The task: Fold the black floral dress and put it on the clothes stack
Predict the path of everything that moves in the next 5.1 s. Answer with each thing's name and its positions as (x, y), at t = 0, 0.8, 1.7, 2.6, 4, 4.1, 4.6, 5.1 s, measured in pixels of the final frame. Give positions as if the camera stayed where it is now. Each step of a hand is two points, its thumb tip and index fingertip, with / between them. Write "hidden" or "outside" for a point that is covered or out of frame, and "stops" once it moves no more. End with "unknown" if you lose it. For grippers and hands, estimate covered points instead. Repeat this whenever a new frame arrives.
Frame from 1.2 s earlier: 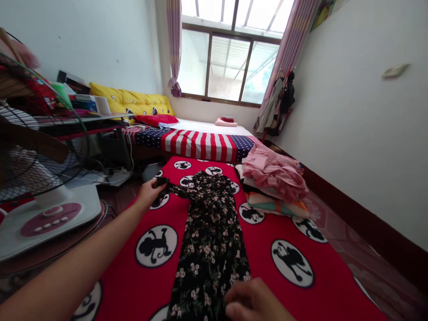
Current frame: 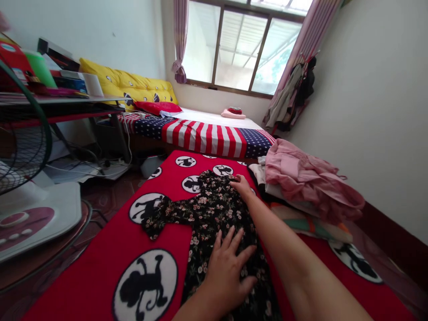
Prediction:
black floral dress: (222, 227) outside (232, 312) outside (219, 257) (220, 259) (235, 305) (226, 271)
left hand: (257, 283)/(258, 247) (249, 256)/(241, 243) (232, 248)/(236, 248) (242, 269)/(248, 263) (120, 192)/(122, 192) (120, 190)/(123, 187) (240, 171)/(247, 155) (222, 225)/(226, 222)
right hand: (231, 182)/(233, 175) outside outside outside (218, 255)/(222, 231) (218, 255)/(222, 231) (231, 249)/(239, 225) (266, 238)/(265, 229)

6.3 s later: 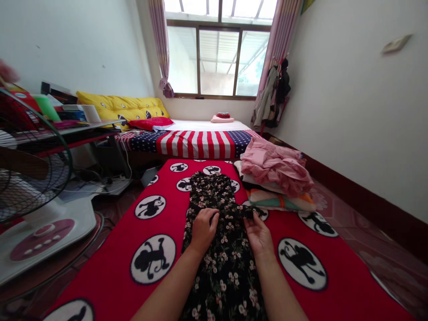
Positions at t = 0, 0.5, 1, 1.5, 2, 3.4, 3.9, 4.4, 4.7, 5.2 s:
black floral dress: (222, 239) (218, 239) (222, 238) (215, 232) (217, 236) (211, 263) (207, 280) (210, 238) stops
left hand: (217, 214)/(220, 211) (223, 199)/(228, 196) (221, 209)/(224, 202) (194, 198)/(194, 190) (209, 202)/(211, 207) outside unknown
right hand: (253, 214)/(257, 211) (254, 217)/(257, 214) (259, 213)/(260, 209) (226, 192)/(222, 192) (227, 211)/(227, 214) (248, 314)/(230, 297) outside (229, 213)/(229, 215) (231, 218)/(231, 216) (239, 254)/(246, 235)

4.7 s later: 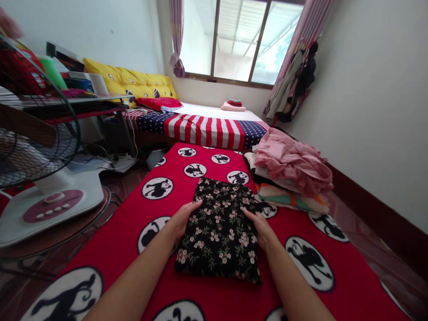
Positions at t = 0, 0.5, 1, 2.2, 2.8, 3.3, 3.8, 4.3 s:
black floral dress: (220, 228) (222, 227) (223, 226) (221, 222) (222, 239) stops
left hand: (205, 203)/(210, 205) (194, 253)/(189, 229) (229, 219)/(230, 204) (187, 228)/(189, 213) (182, 263)/(185, 253) (182, 259)/(178, 262) (179, 258)/(178, 250) (195, 273)/(206, 252)
right hand: (240, 210)/(240, 207) (248, 247)/(255, 229) (228, 218)/(223, 202) (252, 231)/(256, 216) (254, 272)/(255, 272) (257, 276)/(264, 269) (265, 272)/(263, 266) (259, 271)/(258, 254)

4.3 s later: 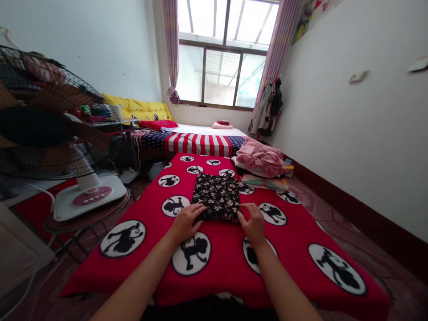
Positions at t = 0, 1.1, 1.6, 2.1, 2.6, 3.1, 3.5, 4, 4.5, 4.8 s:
black floral dress: (217, 197) (207, 194) (200, 170) (222, 210) (222, 211) (223, 212) (207, 210) (201, 213) stops
left hand: (201, 221)/(207, 208) (183, 201)/(183, 191) (155, 198)/(164, 193) (161, 197)/(166, 195) (187, 203)/(185, 201) (209, 209)/(204, 194) (190, 187)/(198, 175) (183, 196)/(174, 190) (177, 189)/(169, 181) (188, 226)/(184, 217)
right hand: (239, 214)/(239, 207) (207, 189)/(204, 184) (216, 142)/(215, 145) (257, 203)/(259, 207) (256, 209)/(257, 207) (250, 212)/(253, 201) (225, 237)/(226, 223) (228, 207)/(233, 200) (220, 218)/(223, 218) (217, 219)/(215, 218)

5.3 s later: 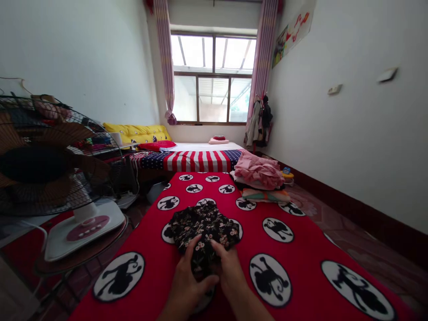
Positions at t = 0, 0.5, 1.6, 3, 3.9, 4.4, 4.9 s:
black floral dress: (204, 232) (200, 239) (264, 130) (256, 171) (262, 179) (273, 162) (254, 164)
left hand: (211, 269)/(201, 238) (201, 262)/(200, 250) (258, 140)/(257, 137) (236, 216)/(241, 218) (232, 193)/(255, 198) (254, 157)/(253, 152) (246, 166)/(243, 164)
right hand: (213, 240)/(214, 231) (214, 269)/(220, 238) (271, 141)/(273, 134) (268, 182)/(268, 185) (274, 168)/(278, 166) (290, 139)/(287, 138) (266, 166)/(267, 167)

